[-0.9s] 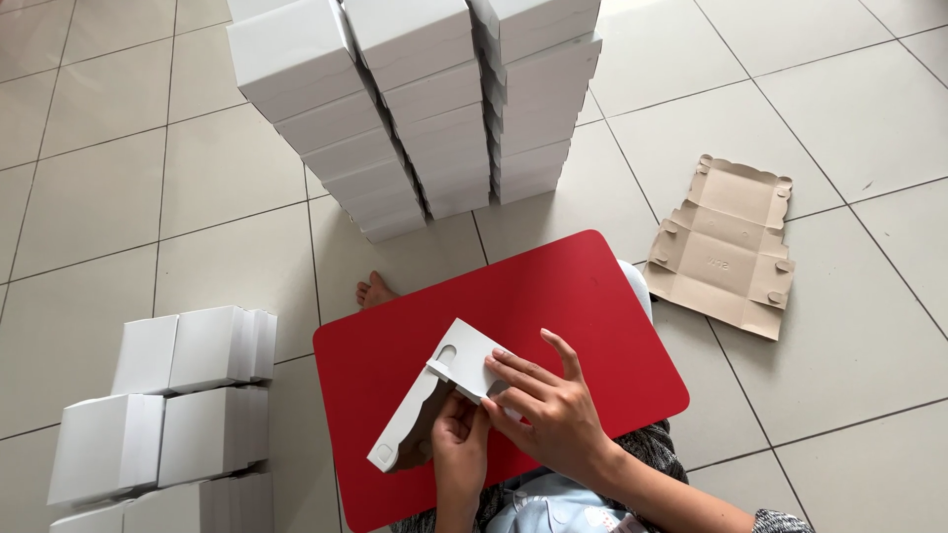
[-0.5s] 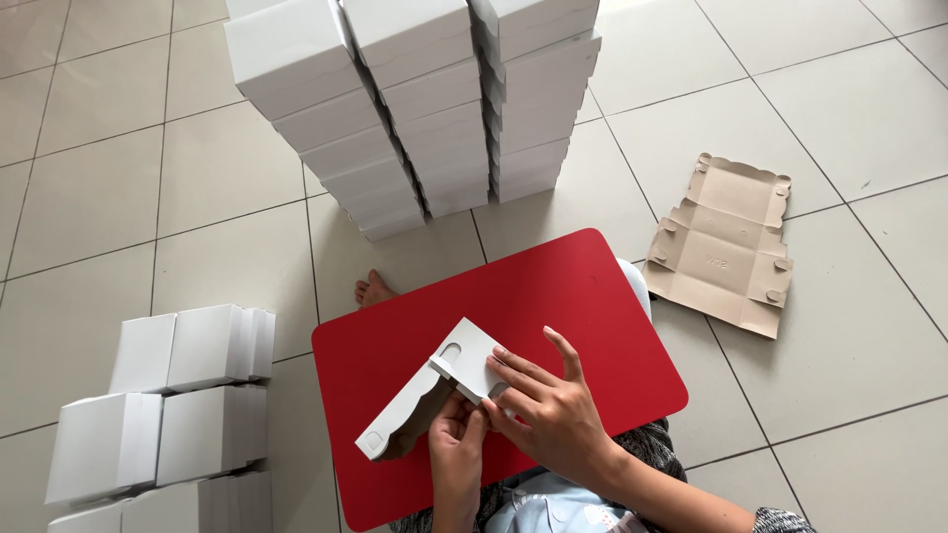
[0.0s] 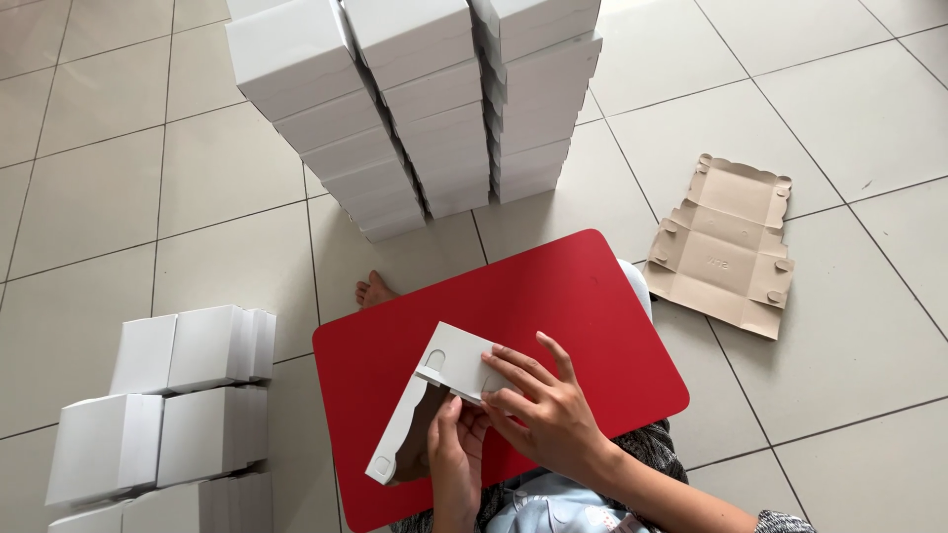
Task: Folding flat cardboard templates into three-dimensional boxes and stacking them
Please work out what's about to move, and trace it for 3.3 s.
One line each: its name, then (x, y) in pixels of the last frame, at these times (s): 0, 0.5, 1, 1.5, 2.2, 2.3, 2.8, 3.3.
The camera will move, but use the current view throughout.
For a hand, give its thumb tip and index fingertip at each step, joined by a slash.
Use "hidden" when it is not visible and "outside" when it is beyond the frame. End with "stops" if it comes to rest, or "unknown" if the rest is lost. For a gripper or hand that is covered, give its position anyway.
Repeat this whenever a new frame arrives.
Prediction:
white cardboard box: (440, 389) (451, 370) (497, 428) (507, 441) (486, 378) (492, 366) (468, 364) (490, 370)
left hand: (462, 402)/(480, 394) (474, 418)/(447, 381) (374, 450)/(400, 407) (485, 418)/(460, 366) (466, 409)/(449, 349) (472, 402)/(441, 328) (519, 402)/(455, 322) (538, 401)/(501, 344)
right hand: (486, 407)/(491, 405) (498, 410)/(493, 364) (540, 355)/(533, 343) (505, 431)/(495, 377) (534, 443)/(499, 402) (544, 436)/(508, 394) (524, 414)/(526, 338) (539, 358)/(532, 328)

